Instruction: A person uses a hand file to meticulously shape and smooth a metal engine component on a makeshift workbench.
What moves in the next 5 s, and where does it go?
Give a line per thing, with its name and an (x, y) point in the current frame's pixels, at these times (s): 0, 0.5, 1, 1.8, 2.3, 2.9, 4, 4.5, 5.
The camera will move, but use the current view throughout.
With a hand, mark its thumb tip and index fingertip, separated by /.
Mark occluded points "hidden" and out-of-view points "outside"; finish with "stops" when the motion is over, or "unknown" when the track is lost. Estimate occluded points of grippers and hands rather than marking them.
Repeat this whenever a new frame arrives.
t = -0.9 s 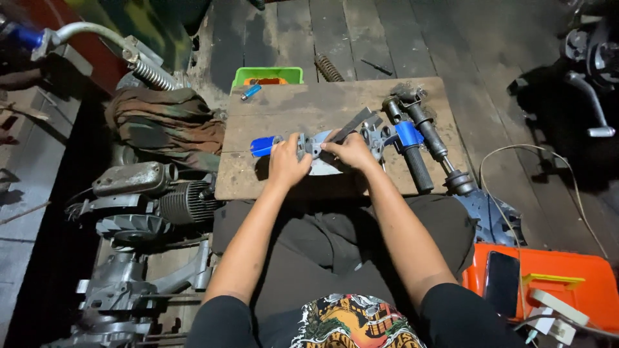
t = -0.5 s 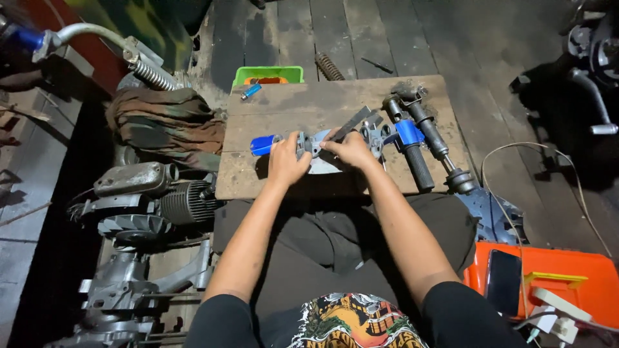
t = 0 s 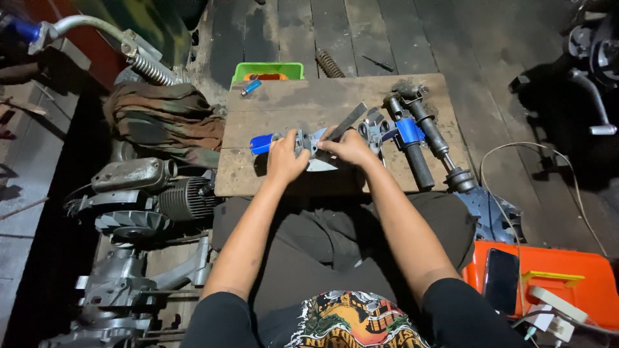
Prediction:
flat metal hand file: (344, 124) (343, 123) (343, 122) (346, 123) (349, 112) (354, 118) (357, 128) (346, 124) (343, 119)
grey cast metal housing with blue end: (310, 144) (310, 143) (310, 144) (313, 143) (317, 137) (320, 139) (323, 142) (315, 141) (314, 142)
left hand: (305, 152)/(297, 134) (305, 152)/(297, 134) (304, 152)/(297, 133) (306, 151)/(299, 133) (312, 143)/(304, 128) (319, 142)/(307, 130) (319, 154)/(311, 136) (311, 153)/(303, 135) (311, 151)/(301, 135)
right hand: (322, 148)/(322, 144) (320, 149)/(320, 145) (320, 147)/(321, 144) (324, 144)/(324, 141) (327, 133)/(330, 132) (327, 135)/(336, 142) (334, 147)/(334, 145) (328, 142)/(328, 141) (328, 140)/(327, 140)

